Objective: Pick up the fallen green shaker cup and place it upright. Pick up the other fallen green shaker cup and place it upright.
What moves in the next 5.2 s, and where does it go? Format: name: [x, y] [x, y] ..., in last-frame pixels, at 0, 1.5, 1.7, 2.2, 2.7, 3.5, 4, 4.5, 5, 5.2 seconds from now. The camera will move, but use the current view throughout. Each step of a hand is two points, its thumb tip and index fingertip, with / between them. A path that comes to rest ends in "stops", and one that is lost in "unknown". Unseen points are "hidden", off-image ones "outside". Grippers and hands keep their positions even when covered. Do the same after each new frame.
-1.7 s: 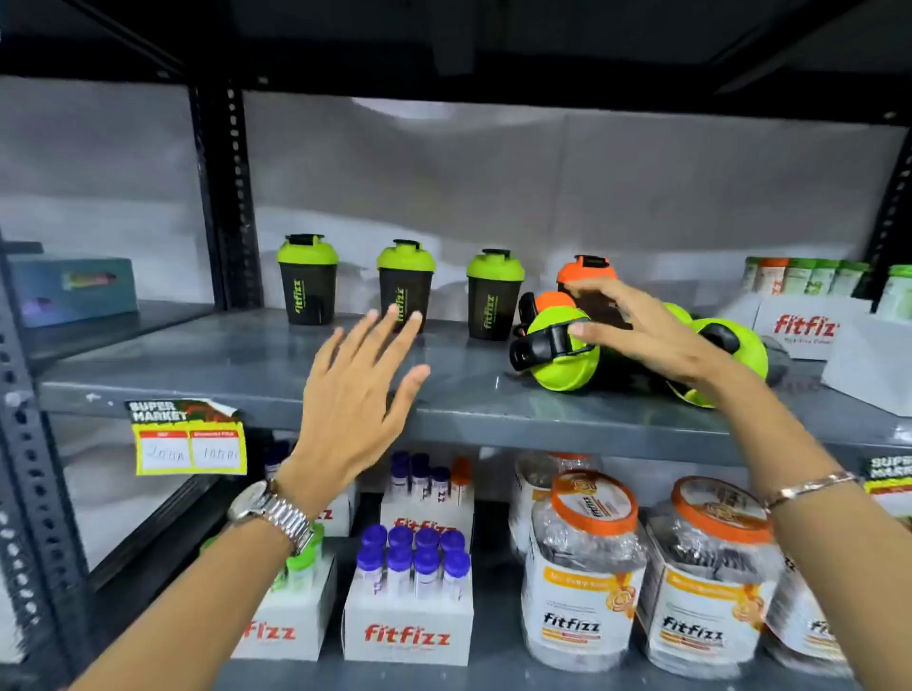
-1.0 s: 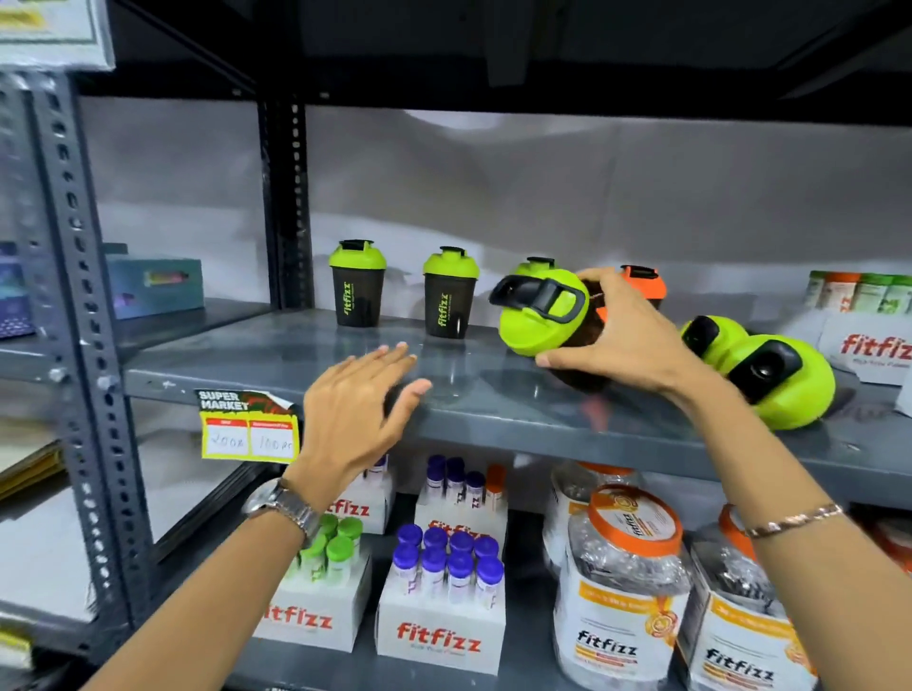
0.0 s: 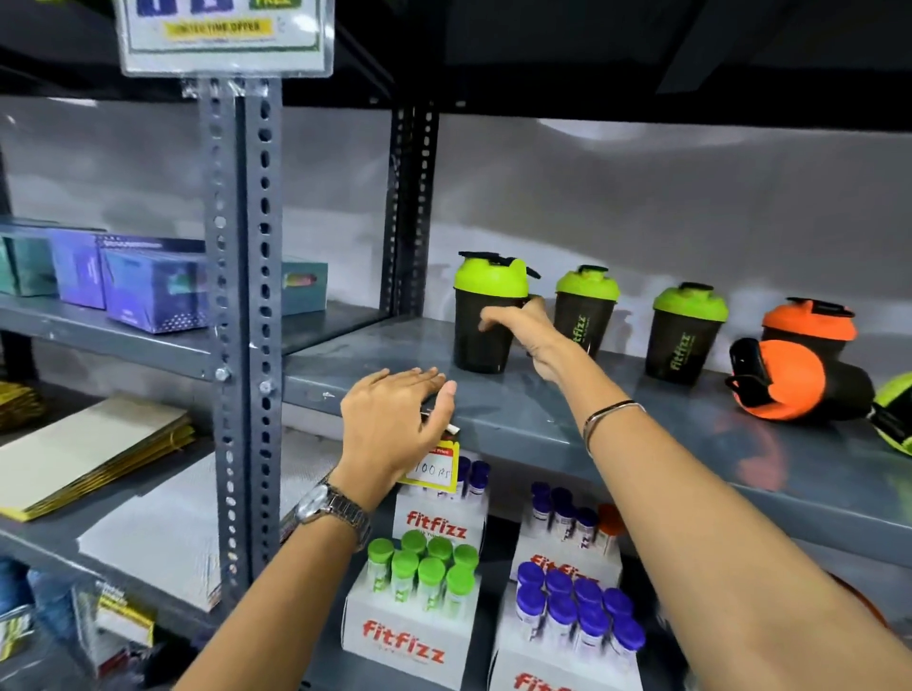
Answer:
black shaker cup with green lid: [896, 413] [896, 413] [896, 413] outside [763, 363] [557, 327] [578, 329] [581, 329] stops
left hand: [447, 382]/[441, 390] [746, 469]/[699, 452] [756, 469]/[701, 459] [760, 469]/[710, 462] [631, 402]/[593, 385] [533, 417]/[514, 409] [533, 416]/[514, 407] [532, 414]/[515, 407] [609, 432]/[589, 401] [713, 464]/[680, 433]
right hand: [469, 321]/[511, 307] [758, 326]/[810, 264] outside outside [803, 396]/[852, 319] [535, 336]/[609, 303] [550, 349]/[610, 326] [558, 363]/[615, 333] [606, 356]/[660, 303] [732, 338]/[797, 264]

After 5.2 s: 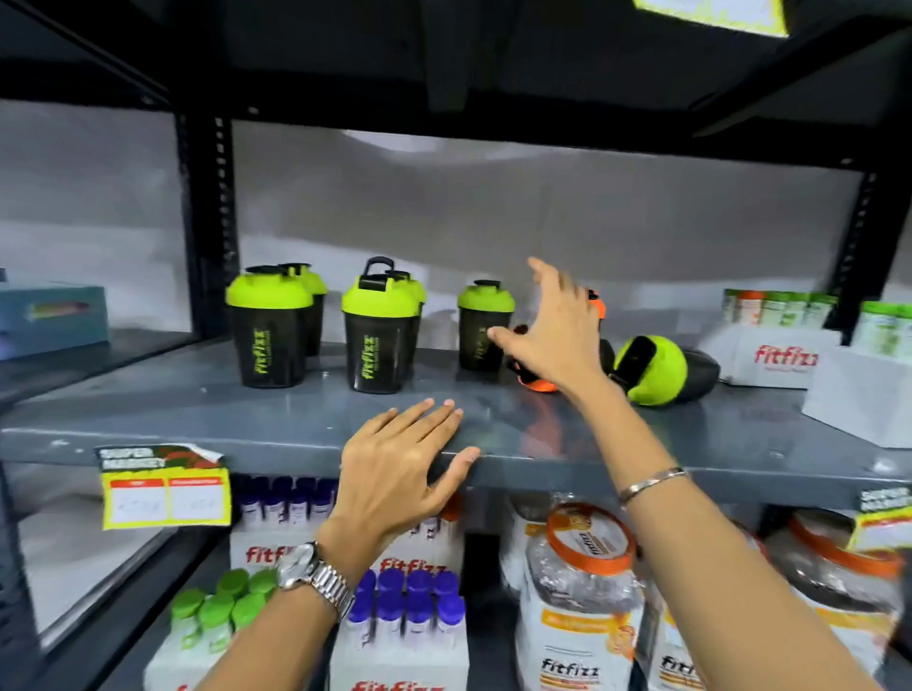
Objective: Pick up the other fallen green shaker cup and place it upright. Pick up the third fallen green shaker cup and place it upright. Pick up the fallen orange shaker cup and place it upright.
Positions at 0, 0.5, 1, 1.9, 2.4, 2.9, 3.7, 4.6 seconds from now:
black shaker cup with green lid: [665, 372] [673, 373] [675, 345] [478, 341] stops
black shaker cup with orange lid: [549, 373] [549, 373] [549, 373] [549, 373] [549, 373] [549, 373] [585, 366] [589, 346]
left hand: [467, 442]/[451, 418] [475, 437]/[451, 427] [466, 444]/[449, 423] [444, 448]/[429, 432] [444, 448]/[429, 432] [442, 450]/[429, 432] [541, 460]/[514, 438] [541, 458]/[516, 437]
right hand: [491, 328]/[533, 260] [660, 412]/[656, 328] [634, 359]/[681, 297] [445, 339]/[514, 310] [449, 335]/[520, 308] [453, 345]/[519, 312] [567, 404]/[578, 323] [579, 329]/[612, 322]

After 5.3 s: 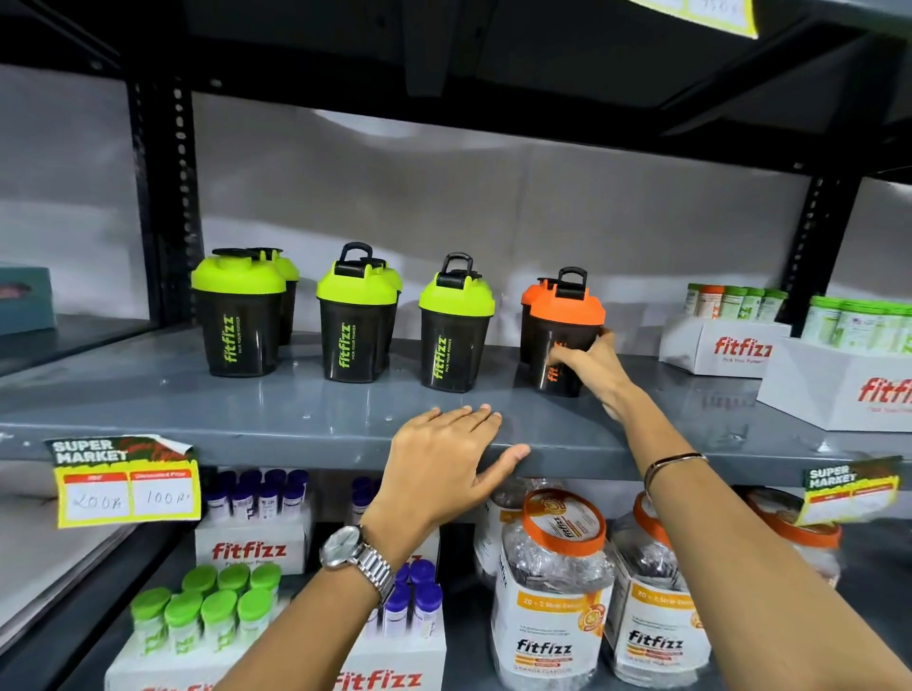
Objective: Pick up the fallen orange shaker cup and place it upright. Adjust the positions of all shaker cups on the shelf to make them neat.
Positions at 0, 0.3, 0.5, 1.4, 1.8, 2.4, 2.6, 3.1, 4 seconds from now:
black shaker cup with green lid: [455, 331] [455, 331] [455, 331] [455, 330] [476, 329] stops
left hand: [519, 446]/[492, 427] [519, 446]/[492, 425] [519, 446]/[494, 426] [489, 378]/[416, 340] [512, 374]/[435, 341] [491, 370]/[425, 319] [321, 310]/[264, 250] [277, 345]/[201, 322] [257, 344]/[182, 318]
right hand: [543, 360]/[583, 337] [539, 368]/[582, 338] [537, 371]/[585, 341] [536, 375]/[593, 348] [547, 373]/[603, 351] [586, 336]/[651, 315] [493, 327]/[514, 296] [316, 349]/[391, 327] [316, 346]/[385, 325]

